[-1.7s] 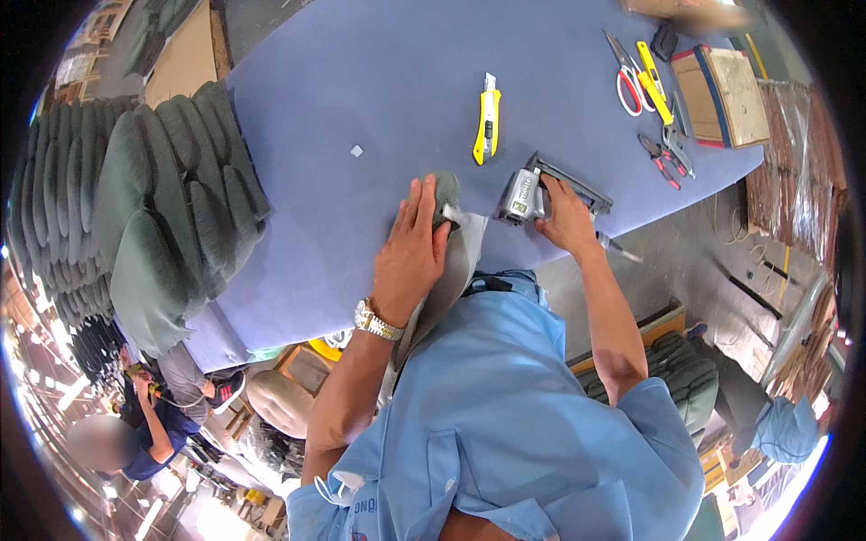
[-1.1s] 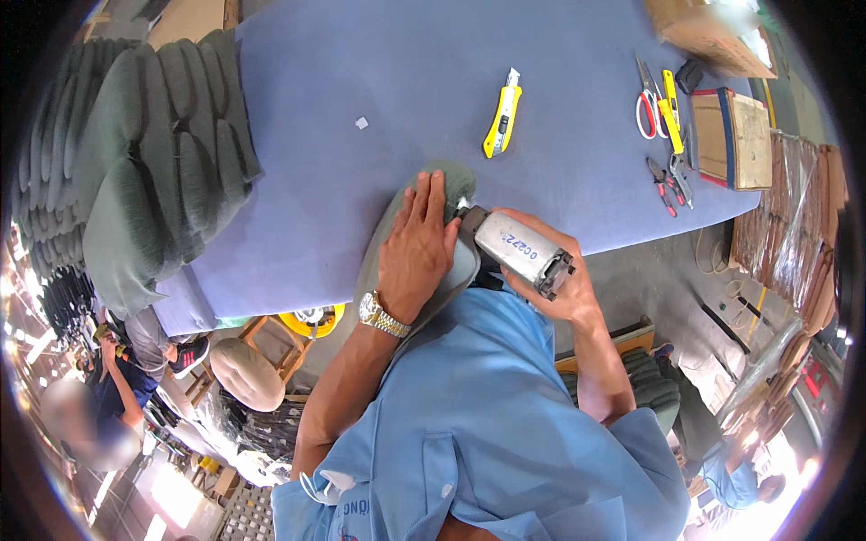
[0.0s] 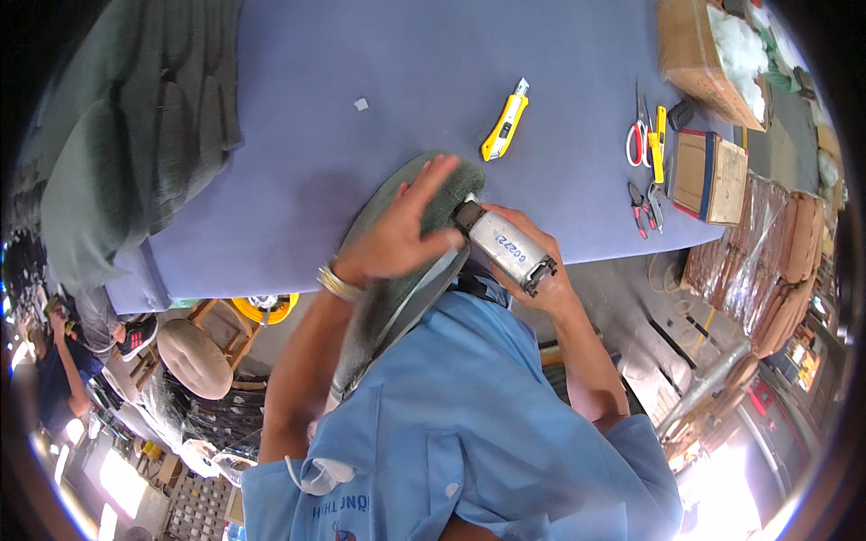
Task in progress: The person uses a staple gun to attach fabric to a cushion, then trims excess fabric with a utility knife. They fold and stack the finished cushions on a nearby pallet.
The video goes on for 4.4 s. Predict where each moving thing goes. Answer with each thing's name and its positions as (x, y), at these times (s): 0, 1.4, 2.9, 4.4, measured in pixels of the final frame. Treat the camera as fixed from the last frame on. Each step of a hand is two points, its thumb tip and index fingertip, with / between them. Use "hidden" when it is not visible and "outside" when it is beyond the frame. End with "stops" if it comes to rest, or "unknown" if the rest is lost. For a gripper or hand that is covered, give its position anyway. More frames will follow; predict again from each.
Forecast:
silver pneumatic staple gun: (506, 246) (501, 274) (488, 243) (492, 281)
left hand: (446, 219)/(439, 154) (432, 251)/(419, 190) (391, 208)/(383, 182) (424, 268)/(401, 211)
right hand: (489, 269)/(485, 207) (484, 285)/(482, 232) (479, 267)/(476, 224) (480, 289)/(467, 242)

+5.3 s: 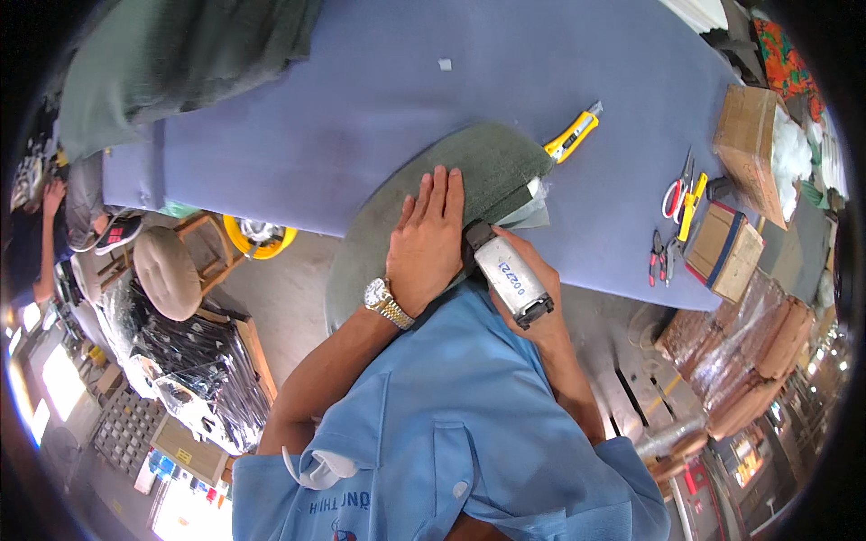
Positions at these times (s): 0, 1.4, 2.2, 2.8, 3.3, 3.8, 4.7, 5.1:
dark green fabric cushion: (433, 216) (462, 192) (458, 191) (439, 202) (442, 206) (451, 206) (451, 197) (449, 196)
silver pneumatic staple gun: (509, 275) (533, 237) (534, 254) (547, 258) (540, 254) (521, 241) (511, 258) (510, 272)
left hand: (451, 225)/(451, 172) (471, 216)/(460, 151) (461, 222)/(461, 152) (473, 213)/(472, 157) (485, 225)/(485, 156) (451, 201)/(448, 152) (446, 232)/(442, 163) (451, 236)/(444, 169)
right hand: (494, 283)/(499, 228) (513, 251)/(525, 199) (516, 266)/(521, 208) (521, 269)/(527, 219) (518, 270)/(520, 222) (502, 258)/(506, 206) (493, 273)/(495, 215) (494, 282)/(495, 227)

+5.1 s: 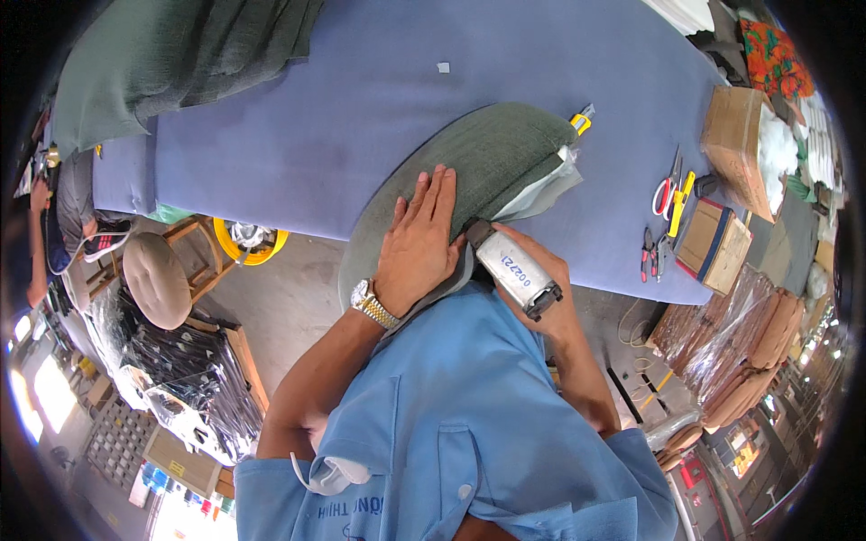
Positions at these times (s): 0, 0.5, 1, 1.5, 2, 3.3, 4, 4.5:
dark green fabric cushion: (453, 196) (451, 199) (451, 199) (453, 201) (446, 191) (443, 193) (439, 208) (445, 197)
silver pneumatic staple gun: (514, 269) (511, 275) (502, 278) (496, 268) (490, 251) (495, 221) (502, 223) (501, 252)
left hand: (454, 236)/(447, 170) (450, 236)/(446, 169) (447, 232)/(437, 163) (445, 233)/(451, 162) outside (405, 180)/(412, 153) (430, 194)/(425, 150) (437, 236)/(407, 174)
right hand: (499, 280)/(499, 225) (497, 284)/(497, 230) (488, 289)/(489, 236) (481, 288)/(480, 231) (478, 272)/(481, 224) (481, 244)/(482, 196) (491, 249)/(480, 196) (487, 273)/(476, 213)

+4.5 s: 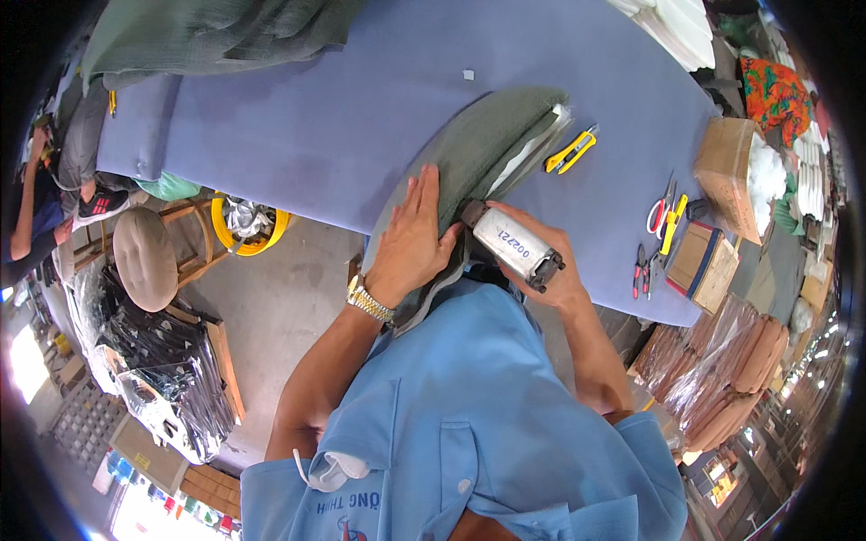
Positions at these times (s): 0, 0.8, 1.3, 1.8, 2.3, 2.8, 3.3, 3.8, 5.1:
dark green fabric cushion: (463, 189) (461, 187) (460, 186) (462, 188) (453, 196) (452, 198) (455, 192) (452, 194) (446, 203)
silver pneumatic staple gun: (513, 245) (509, 265) (512, 276) (504, 280) (503, 263) (497, 270) (493, 277) stops
right hand: (498, 265)/(492, 205) (495, 292)/(489, 221) (498, 288)/(490, 228) (488, 293)/(483, 233) (489, 282)/(478, 228) (483, 287)/(479, 230) (478, 293)/(471, 234) (469, 296)/(464, 241) (479, 291)/(465, 246)

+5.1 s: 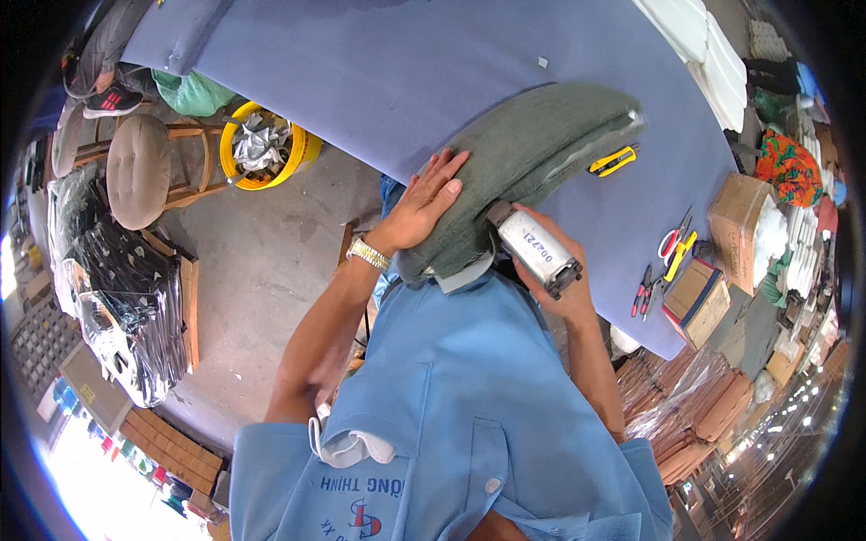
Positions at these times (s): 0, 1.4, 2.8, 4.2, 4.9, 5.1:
dark green fabric cushion: (507, 165) (518, 161) (493, 143) stops
silver pneumatic staple gun: (534, 249) (520, 275) (503, 255) (521, 257) (515, 266) (502, 263)
left hand: (461, 183)/(461, 151) (463, 242)/(461, 171) (472, 241)/(442, 165) (471, 242)/(436, 173) (462, 249)/(437, 174) (461, 247)/(431, 171)
right hand: (521, 260)/(520, 210) (505, 291)/(511, 228) (493, 273)/(488, 204) (514, 275)/(498, 213) (509, 282)/(489, 225) (497, 278)/(477, 220)

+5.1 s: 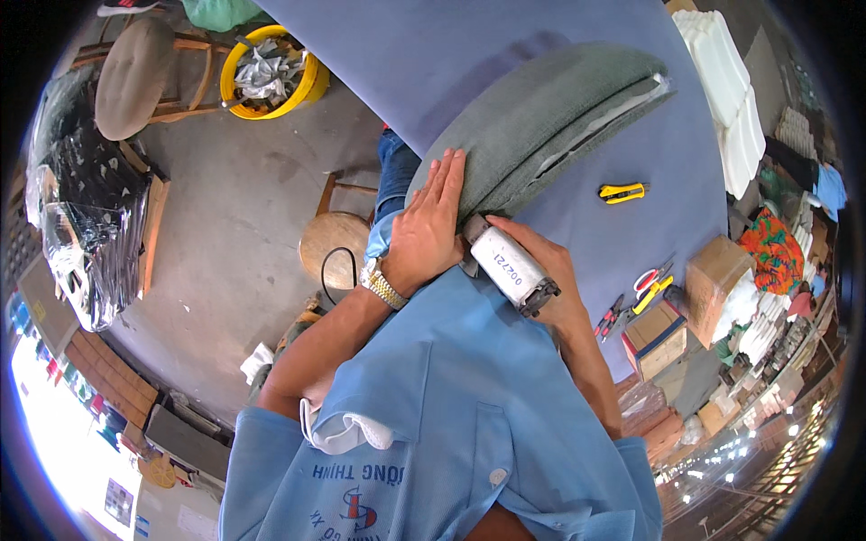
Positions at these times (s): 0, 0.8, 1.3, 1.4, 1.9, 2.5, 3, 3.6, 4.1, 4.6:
dark green fabric cushion: (528, 138) (529, 154) (528, 160) (529, 160) (534, 163) (558, 196) (575, 169) (685, 87) (646, 146) (688, 189)
silver pneumatic staple gun: (510, 265) (501, 272) (495, 277) (496, 277) (484, 278) (580, 241) stops
left hand: (462, 233)/(456, 149) (448, 239)/(442, 161) (445, 241)/(446, 162) (443, 241)/(447, 163) (440, 241)/(441, 163) (469, 238)/(459, 163) (492, 240)/(506, 167) (497, 175)/(476, 22) (441, 196)/(469, 137) (455, 182)/(475, 149)
right hand: (497, 276)/(494, 214) (490, 282)/(487, 224) (484, 288)/(483, 231) (484, 290)/(483, 234) (476, 294)/(479, 234) (595, 227)/(614, 208) (566, 118)/(589, 119) (634, 182)/(656, 123) (556, 152)/(566, 113) (539, 178)/(542, 151)

